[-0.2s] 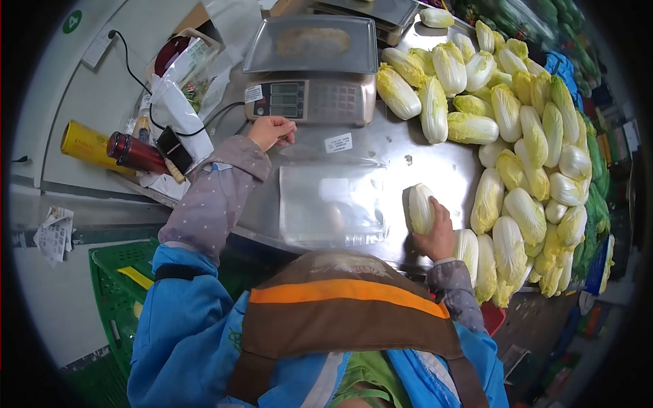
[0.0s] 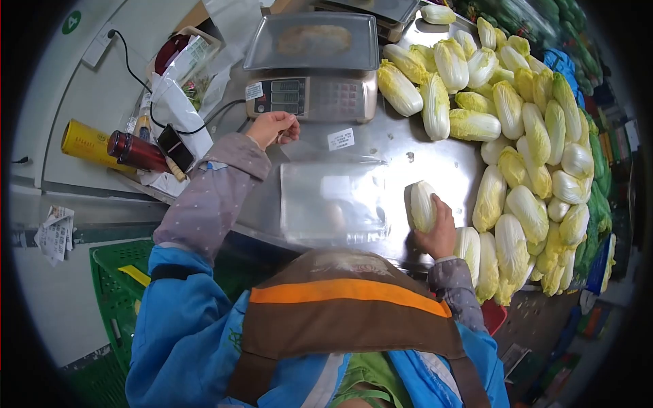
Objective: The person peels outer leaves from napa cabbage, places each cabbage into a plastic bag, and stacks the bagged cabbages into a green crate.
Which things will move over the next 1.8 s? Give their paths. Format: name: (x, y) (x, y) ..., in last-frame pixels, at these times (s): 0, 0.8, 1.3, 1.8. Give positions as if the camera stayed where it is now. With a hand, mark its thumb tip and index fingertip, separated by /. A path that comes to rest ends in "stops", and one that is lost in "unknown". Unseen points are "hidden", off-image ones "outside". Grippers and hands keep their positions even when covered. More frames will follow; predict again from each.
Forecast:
clear plastic bag with white label: (333, 142) (336, 191) (346, 192) (353, 195)
left hand: (294, 118)/(297, 127) (350, 194)/(355, 166) (394, 177)/(405, 154) (360, 205)/(371, 179)

